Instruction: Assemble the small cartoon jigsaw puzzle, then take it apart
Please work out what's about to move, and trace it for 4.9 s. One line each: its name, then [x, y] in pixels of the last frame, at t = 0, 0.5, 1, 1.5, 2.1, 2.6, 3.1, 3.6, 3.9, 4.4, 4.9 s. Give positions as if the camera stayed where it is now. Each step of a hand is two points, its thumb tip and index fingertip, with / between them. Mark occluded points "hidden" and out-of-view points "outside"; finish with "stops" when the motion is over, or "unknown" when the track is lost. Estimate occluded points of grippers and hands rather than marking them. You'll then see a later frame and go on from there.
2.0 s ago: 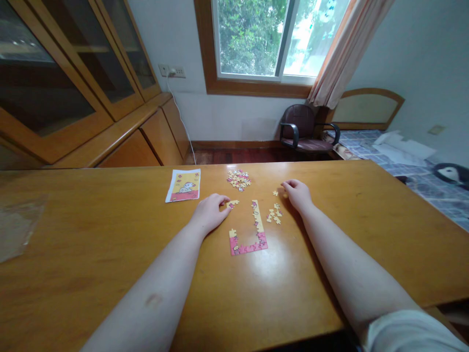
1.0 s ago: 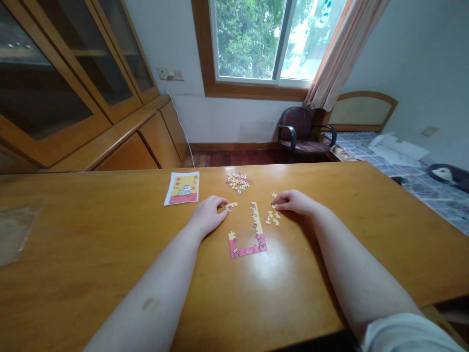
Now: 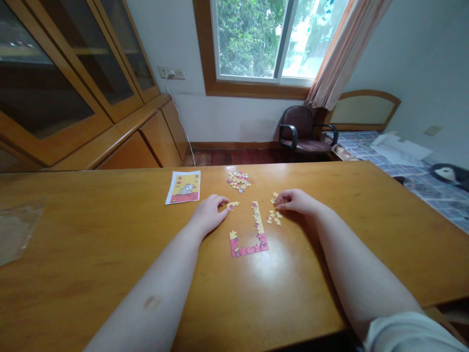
right hand: [276, 209]/[276, 206] [277, 214]/[284, 212] [281, 217]/[278, 211] [285, 220]/[285, 216] [285, 219]/[281, 212] [281, 213]/[283, 209] [281, 216]/[280, 209] [282, 216]/[283, 213] [281, 215]/[279, 208] [282, 216]/[282, 210] [282, 216]/[282, 210]

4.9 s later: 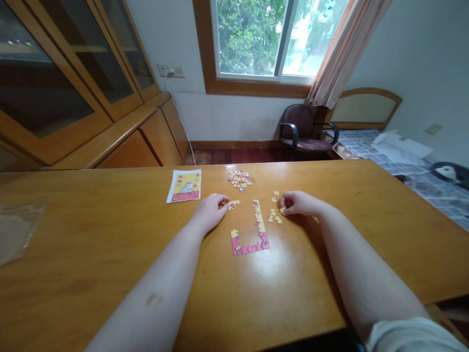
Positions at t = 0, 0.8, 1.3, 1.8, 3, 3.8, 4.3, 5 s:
small yellow puzzle piece: [282, 209] [236, 205] [233, 206] stops
right hand: [283, 215]/[283, 208] [232, 205]/[240, 203] [238, 208]/[235, 208] [234, 212]/[232, 212] [233, 213]/[231, 214] [279, 202]/[276, 196] [279, 214]/[278, 210] [277, 221]/[271, 219]

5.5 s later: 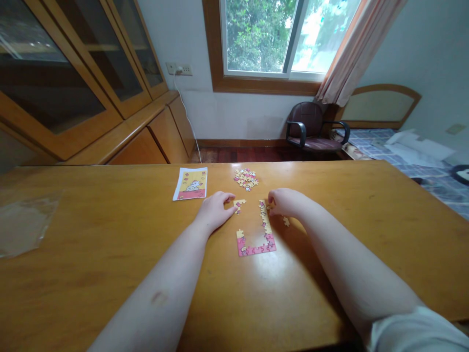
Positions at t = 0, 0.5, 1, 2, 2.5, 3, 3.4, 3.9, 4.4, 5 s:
small yellow puzzle piece: [270, 206] [271, 206] [270, 209] [243, 207] [241, 205] [241, 206] [241, 205] [241, 206] [239, 215] [238, 214]
left hand: [237, 207]/[235, 199] [236, 207]/[235, 199] [236, 207]/[235, 199] [241, 207]/[239, 209] [238, 205]/[236, 208] [238, 205]/[236, 209] [238, 204]/[236, 208] [235, 201]/[236, 204] [235, 204]/[237, 205] [235, 207]/[238, 207]
right hand: [273, 214]/[271, 205] [277, 206]/[274, 205] [275, 211]/[275, 211] [245, 209]/[246, 207] [246, 205]/[245, 204] [246, 205]/[243, 204] [246, 205]/[243, 203] [245, 207]/[244, 205] [243, 214]/[242, 215] [242, 214]/[242, 215]

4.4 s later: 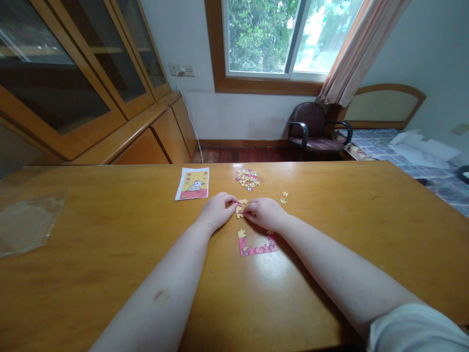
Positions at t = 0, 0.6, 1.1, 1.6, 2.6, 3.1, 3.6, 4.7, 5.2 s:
small yellow puzzle piece: [284, 200] [284, 200] [284, 200] [284, 200] [283, 200] [281, 201] [271, 203] [245, 207] [241, 219]
right hand: [245, 214]/[243, 215] [244, 214]/[243, 215] [244, 214]/[244, 215] [245, 217]/[243, 217] [285, 203]/[282, 201] [286, 208]/[283, 206] [274, 207]/[271, 205] [247, 210]/[244, 211] [244, 220]/[241, 222]

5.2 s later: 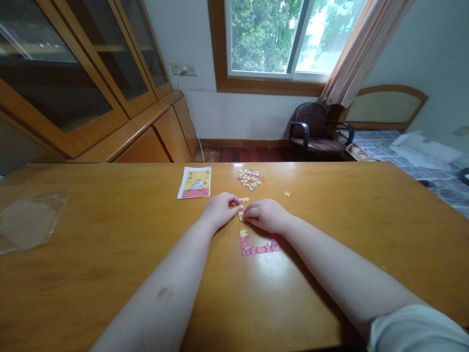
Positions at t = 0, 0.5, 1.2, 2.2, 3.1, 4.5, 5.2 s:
small yellow puzzle piece: [290, 224] [290, 224] [290, 224] [290, 224] [290, 224] [289, 223] [278, 207]
right hand: [246, 219]/[243, 221] [245, 219]/[243, 221] [248, 220]/[243, 219] [289, 185]/[289, 186] [283, 198]/[285, 196] [286, 225]/[292, 218] [279, 210]/[277, 209]

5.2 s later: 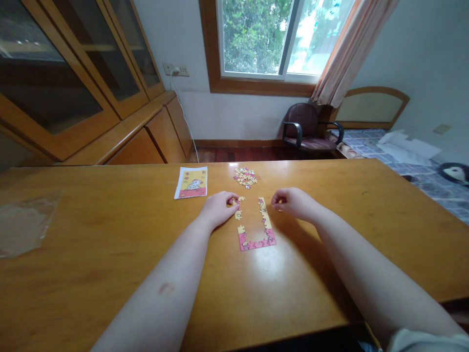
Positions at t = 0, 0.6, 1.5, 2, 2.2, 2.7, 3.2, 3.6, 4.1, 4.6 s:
small yellow puzzle piece: [273, 203] [254, 200] stops
left hand: [238, 206]/[238, 201] [238, 205]/[238, 201] [237, 205]/[238, 201] [238, 203]/[240, 200] [245, 211]/[248, 204] [250, 219]/[252, 202] unknown
right hand: [274, 206]/[272, 206] [253, 199]/[254, 199] [258, 203]/[258, 199] [263, 198]/[262, 199] [265, 192]/[265, 197] [265, 192]/[265, 198] [258, 198]/[260, 199] [261, 194]/[259, 197] [257, 200]/[256, 199] [277, 196]/[278, 194]

